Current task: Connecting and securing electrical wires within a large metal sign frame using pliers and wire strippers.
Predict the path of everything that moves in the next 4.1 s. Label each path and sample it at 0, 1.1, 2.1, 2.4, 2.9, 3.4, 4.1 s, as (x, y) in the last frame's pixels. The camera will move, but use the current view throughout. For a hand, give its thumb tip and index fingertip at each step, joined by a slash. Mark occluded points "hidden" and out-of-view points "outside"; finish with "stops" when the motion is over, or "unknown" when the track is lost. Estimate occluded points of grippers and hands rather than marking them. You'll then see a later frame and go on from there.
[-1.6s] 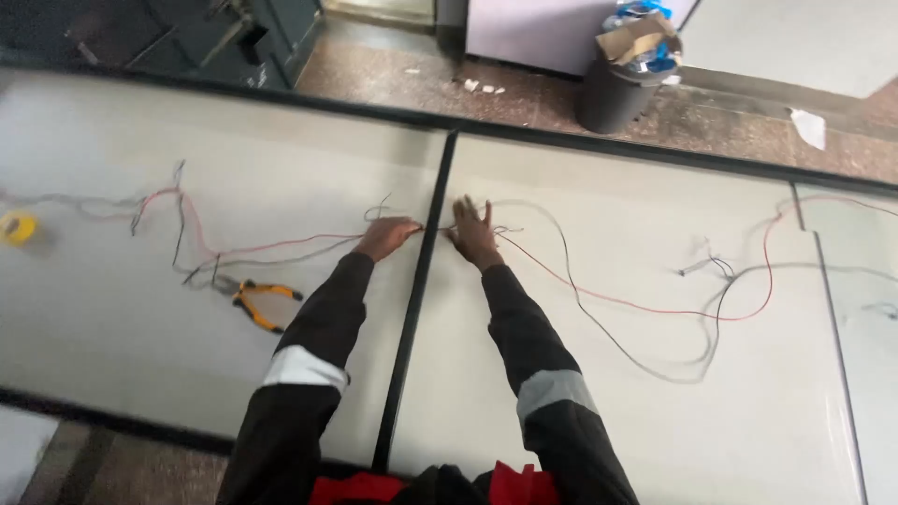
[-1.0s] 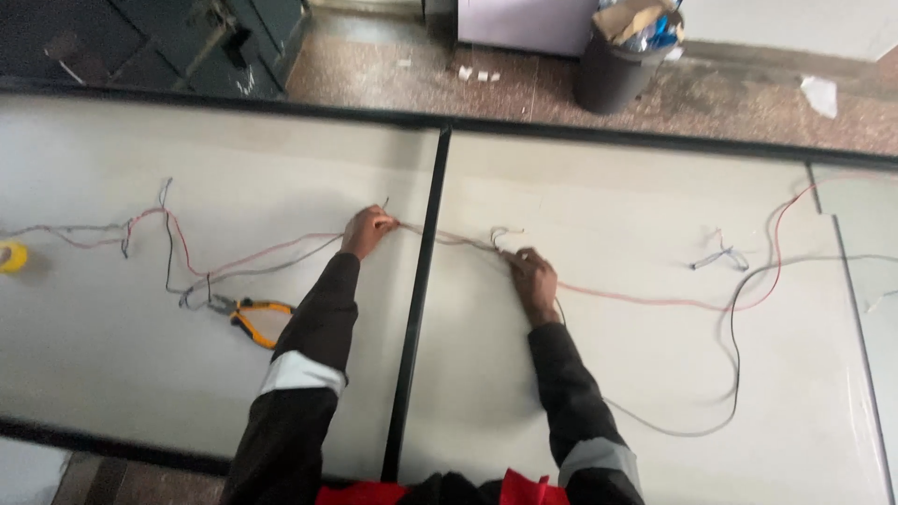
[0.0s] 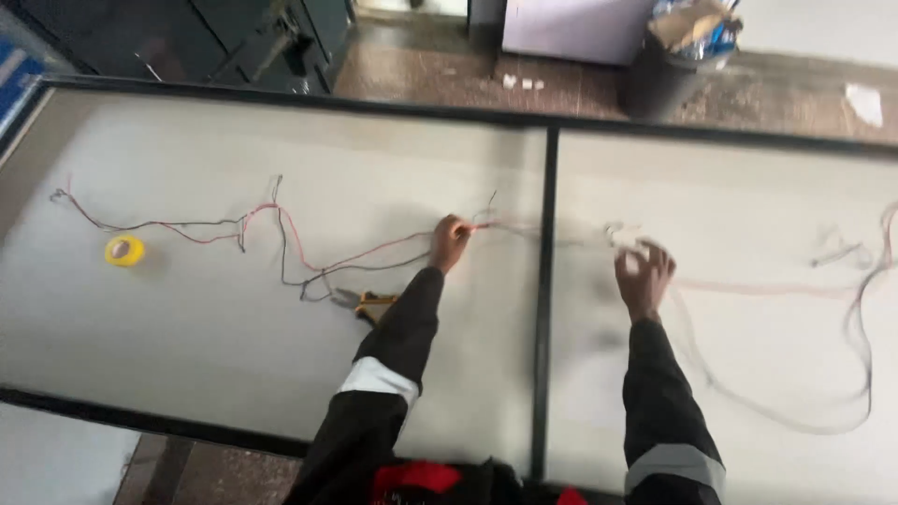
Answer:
orange and black pliers: (365, 304) hidden (459, 347) (452, 345) (442, 344) (502, 265) (519, 257)
long red wire: (484, 226) (509, 222) (490, 239) (495, 228) (516, 252) (522, 232) (494, 243)
long black wire: (491, 230) (528, 216) (497, 217) (502, 211) (525, 247) (531, 251) (494, 256)
left hand: (478, 225)/(476, 225) (484, 227)/(486, 228) (475, 239)/(471, 235) (476, 233)/(479, 226) (501, 250)/(508, 249) (502, 241)/(499, 246) (480, 262)/(492, 278)
right hand: (622, 248)/(624, 251) (382, 351)/(402, 331) (438, 334)/(451, 327) (438, 338)/(438, 330) (424, 348)/(424, 324) (488, 284)/(506, 259) (508, 269)/(519, 244)

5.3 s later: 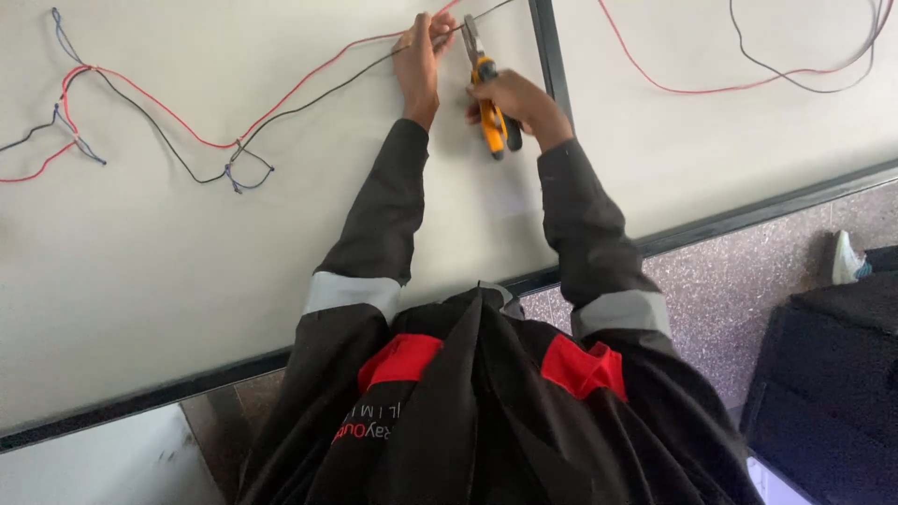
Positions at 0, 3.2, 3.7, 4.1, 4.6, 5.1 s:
orange and black pliers: (487, 87) hidden (480, 60) (457, 20) (454, 22) outside
long red wire: (443, 10) (380, 28) outside (433, 3) outside outside
long black wire: (457, 28) (434, 32) (442, 27) (440, 39) outside outside
left hand: (426, 18)/(445, 31) (400, 17)/(403, 35) (393, 9)/outside (399, 10)/(418, 8) (409, 19)/(422, 15) (365, 0)/outside

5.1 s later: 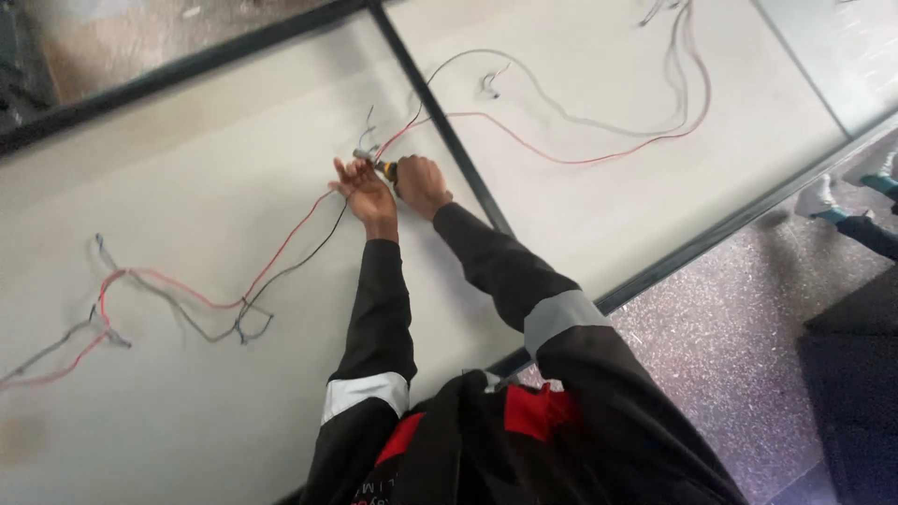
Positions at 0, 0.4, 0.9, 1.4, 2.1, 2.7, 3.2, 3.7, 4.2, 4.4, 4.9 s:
orange and black pliers: (383, 167) (391, 171) (407, 165) (513, 180) (509, 166) stops
long red wire: (387, 142) (380, 139) (411, 146) (383, 147) (372, 147) (344, 150) (346, 163) (359, 137) (372, 139) (381, 132) (374, 150)
long black wire: (401, 132) (393, 137) (344, 223) (387, 153) (379, 173) (363, 156) (365, 174) (373, 168) (374, 164) stops
left hand: (328, 182)/(335, 157) (339, 184)/(349, 166) (361, 179)/(365, 167) (350, 174)/(351, 169) (347, 155)/(344, 154) (351, 144)/(360, 156) (376, 182)/(363, 178) (354, 143)/(360, 147) (370, 151)/(374, 152) (371, 153)/(379, 159) (368, 156)/(369, 161)
right hand: (402, 178)/(409, 178) (405, 170)/(409, 175) (409, 176)/(419, 177) (505, 176)/(509, 190) (384, 177)/(379, 171) (360, 147)/(365, 150) (361, 152)/(371, 157) (380, 159)/(378, 167) (372, 154)/(368, 154) (374, 147)/(373, 147) (369, 156)/(368, 149)

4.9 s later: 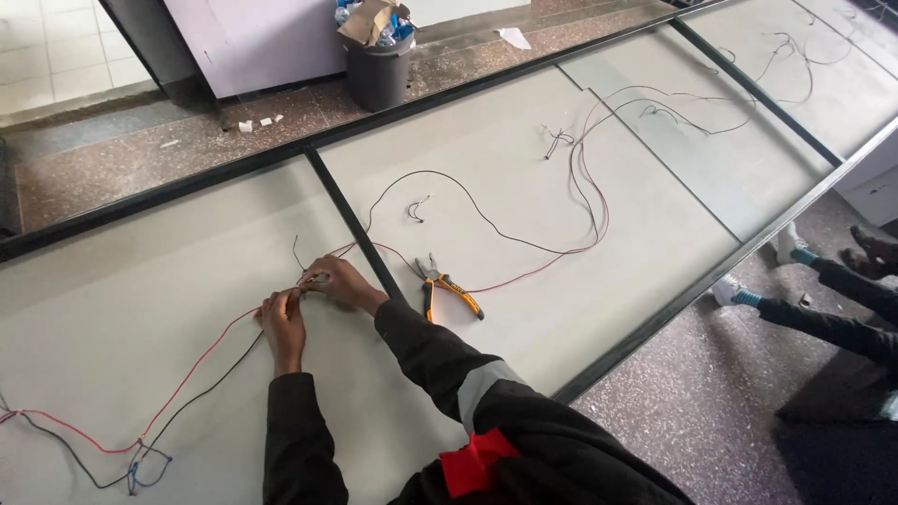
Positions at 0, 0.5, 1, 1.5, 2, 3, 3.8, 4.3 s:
long red wire: (306, 282) (292, 293) (284, 289) (287, 284) (290, 284) (306, 273) (294, 284) (297, 282)

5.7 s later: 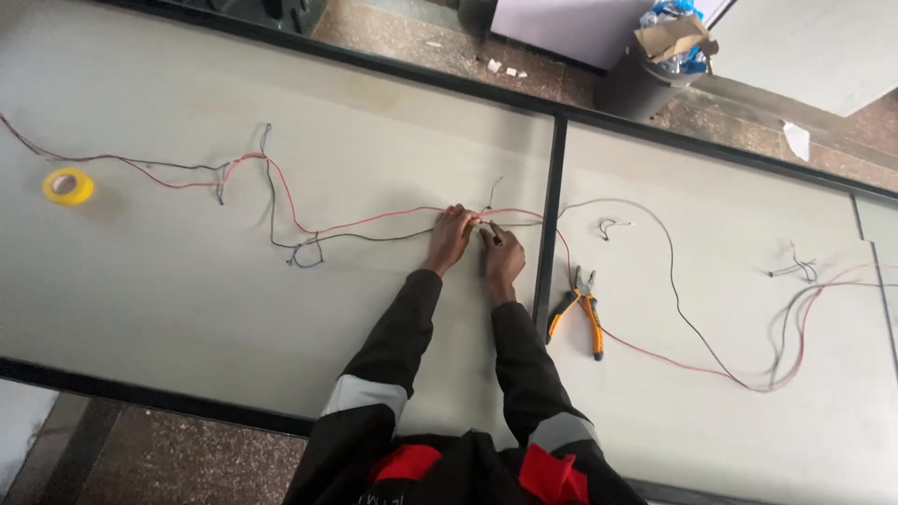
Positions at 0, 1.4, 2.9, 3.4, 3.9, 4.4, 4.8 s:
right hand: (484, 229)/(490, 237) (497, 218)/(491, 215) (479, 219)/(481, 221) (490, 217)/(487, 214) (481, 217)/(480, 220) stops

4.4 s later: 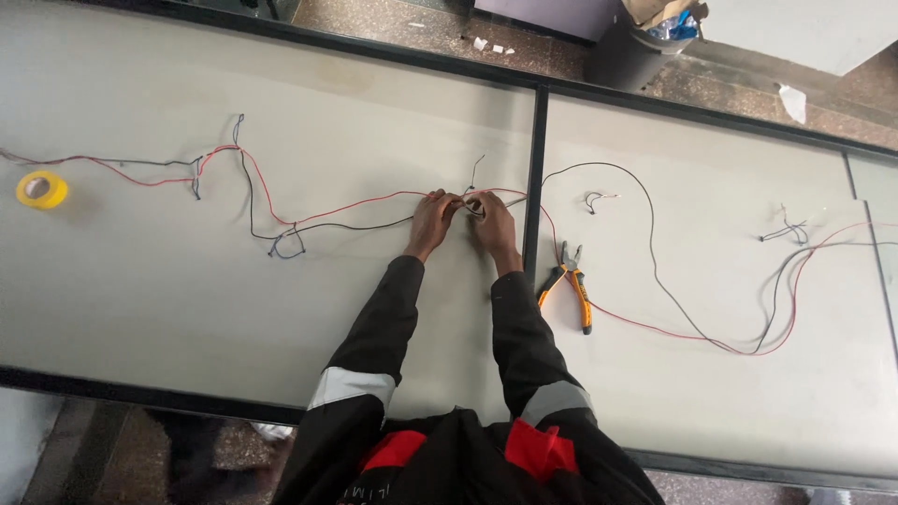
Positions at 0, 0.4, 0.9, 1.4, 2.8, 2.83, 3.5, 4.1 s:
long red wire: (467, 194) (471, 192) (471, 192) (471, 194) (461, 193) (462, 188) (471, 166) (472, 166)
left hand: (463, 200)/(463, 201) (469, 201)/(466, 201) (467, 202)/(464, 202) (469, 201)/(464, 201) (454, 194)/(451, 187) (453, 194)/(449, 186) (461, 167)/(461, 174) (463, 169)/(466, 174)
right hand: (470, 214)/(466, 199) (472, 198)/(471, 202) (477, 200)/(474, 198) (470, 203)/(470, 203) (496, 195)/(496, 180) (497, 192)/(498, 175) (468, 181)/(472, 187) (478, 178)/(478, 177)

